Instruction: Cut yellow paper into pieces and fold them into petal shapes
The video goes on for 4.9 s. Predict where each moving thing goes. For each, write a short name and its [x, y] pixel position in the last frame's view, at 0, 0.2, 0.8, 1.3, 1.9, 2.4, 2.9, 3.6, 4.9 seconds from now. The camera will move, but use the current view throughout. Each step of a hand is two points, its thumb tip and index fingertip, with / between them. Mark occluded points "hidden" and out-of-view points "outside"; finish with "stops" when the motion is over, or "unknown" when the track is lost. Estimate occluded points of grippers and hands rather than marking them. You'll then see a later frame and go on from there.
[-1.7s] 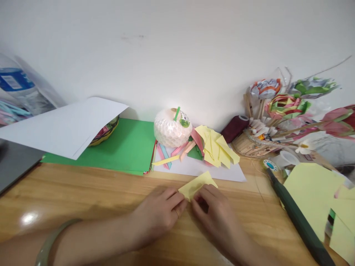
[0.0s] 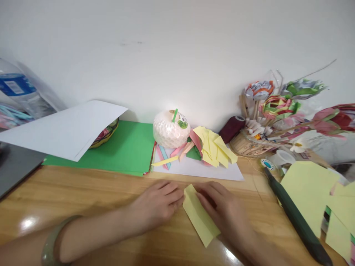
folded yellow paper piece: [200, 216] [200, 216] [199, 219] [199, 219] [198, 220] [198, 221] [200, 220] [197, 190] [195, 187]
right hand: [199, 196]/[193, 193] [198, 194]/[194, 191] [198, 191]/[197, 196] [198, 200]/[192, 200] [197, 204]/[189, 199] [197, 204]/[188, 197] [216, 207]/[210, 214] [199, 204]/[196, 209] [200, 194]/[201, 203]

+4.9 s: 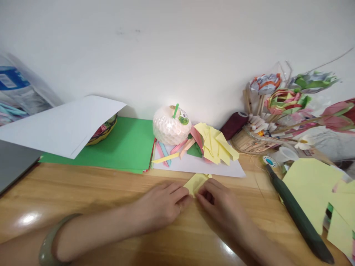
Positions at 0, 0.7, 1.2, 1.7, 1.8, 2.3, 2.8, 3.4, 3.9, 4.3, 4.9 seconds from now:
folded yellow paper piece: [196, 185] [196, 196] [197, 214] [195, 216] [195, 217] [195, 217] [195, 217] [196, 218] [195, 204] [191, 191] [190, 189]
left hand: [186, 203]/[188, 201] [182, 200]/[186, 194] [183, 203]/[190, 201] [178, 203]/[191, 200] [178, 203]/[191, 200] [178, 200]/[191, 196] [179, 204]/[192, 198] [179, 204]/[191, 197] [178, 199]/[184, 194] [182, 202]/[177, 198] [184, 195]/[181, 200]
right hand: [201, 192]/[202, 200] [202, 227]/[191, 221] [199, 192]/[199, 193] [199, 192]/[199, 197] [200, 193]/[198, 197] [203, 203]/[193, 199] [203, 206]/[190, 200] [204, 203]/[190, 197] [218, 203]/[206, 204] [208, 198]/[202, 197] [205, 193]/[202, 198]

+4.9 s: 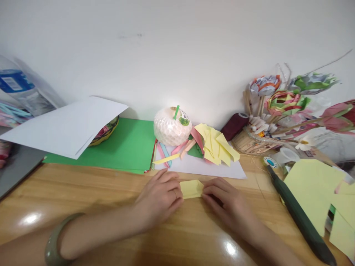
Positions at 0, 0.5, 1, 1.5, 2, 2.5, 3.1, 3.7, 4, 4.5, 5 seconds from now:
folded yellow paper piece: [191, 189] [191, 188] [190, 189] [191, 188] [191, 188] [190, 188] [191, 190] [186, 207] [192, 196] [191, 192] [191, 190]
left hand: [184, 196]/[181, 201] [182, 193]/[181, 197] [180, 190]/[179, 195] [182, 193]/[179, 196] [180, 194]/[179, 195] [184, 196]/[189, 196] [179, 198]/[179, 200] [184, 203]/[190, 198] [187, 207]/[188, 207] [183, 195]/[180, 195] [184, 192]/[183, 196]
right hand: [206, 193]/[203, 199] [204, 191]/[203, 198] [203, 190]/[203, 197] [203, 189]/[204, 197] [204, 190]/[204, 197] [205, 190]/[206, 196] [209, 191]/[201, 194] [203, 208]/[187, 202] [203, 202]/[197, 201] [204, 200]/[198, 196] [204, 195]/[203, 199]

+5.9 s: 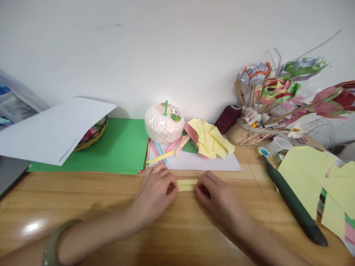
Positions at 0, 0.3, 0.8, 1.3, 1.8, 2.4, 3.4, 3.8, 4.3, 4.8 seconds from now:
left hand: [175, 185]/[175, 189] [178, 185]/[175, 189] [175, 186]/[174, 190] [174, 185]/[182, 184] [173, 199]/[185, 190] [173, 195]/[183, 189] [173, 197]/[179, 189] [175, 197]/[180, 191] [179, 195]/[177, 191] [176, 186]/[174, 192]
right hand: [200, 186]/[199, 193] [200, 185]/[199, 192] [201, 184]/[200, 191] [201, 185]/[200, 191] [200, 184]/[199, 191] [200, 184]/[199, 191] [203, 228]/[198, 186] [197, 198]/[191, 194] [195, 197]/[190, 195] [192, 188]/[192, 193]

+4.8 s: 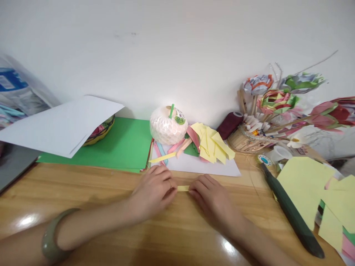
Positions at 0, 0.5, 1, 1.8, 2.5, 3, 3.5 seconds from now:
left hand: [176, 187]/[174, 192] [172, 184]/[169, 185] [169, 183]/[169, 185] [178, 193]/[178, 193] [177, 189]/[176, 196] [174, 193]/[183, 192] [176, 187]/[177, 186]
right hand: [191, 190]/[191, 194] [192, 184]/[193, 187] [200, 182]/[197, 188] [186, 195]/[180, 198] [196, 193]/[193, 199] [195, 197]/[188, 199] [202, 190]/[197, 193]

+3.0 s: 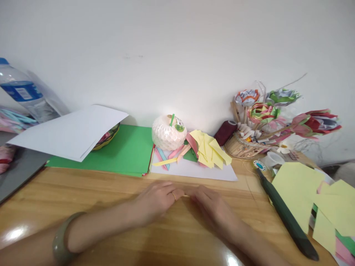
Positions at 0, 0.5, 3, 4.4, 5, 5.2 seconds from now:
folded yellow paper piece: [186, 196] [188, 191] hidden [178, 175] stops
coconut in white foam netting: [169, 133] [169, 133] hidden [172, 124] [168, 129] [169, 131]
left hand: [175, 195]/[183, 195] [176, 188]/[177, 188] unknown
right hand: [194, 199]/[188, 201] [200, 193]/[196, 195] unknown

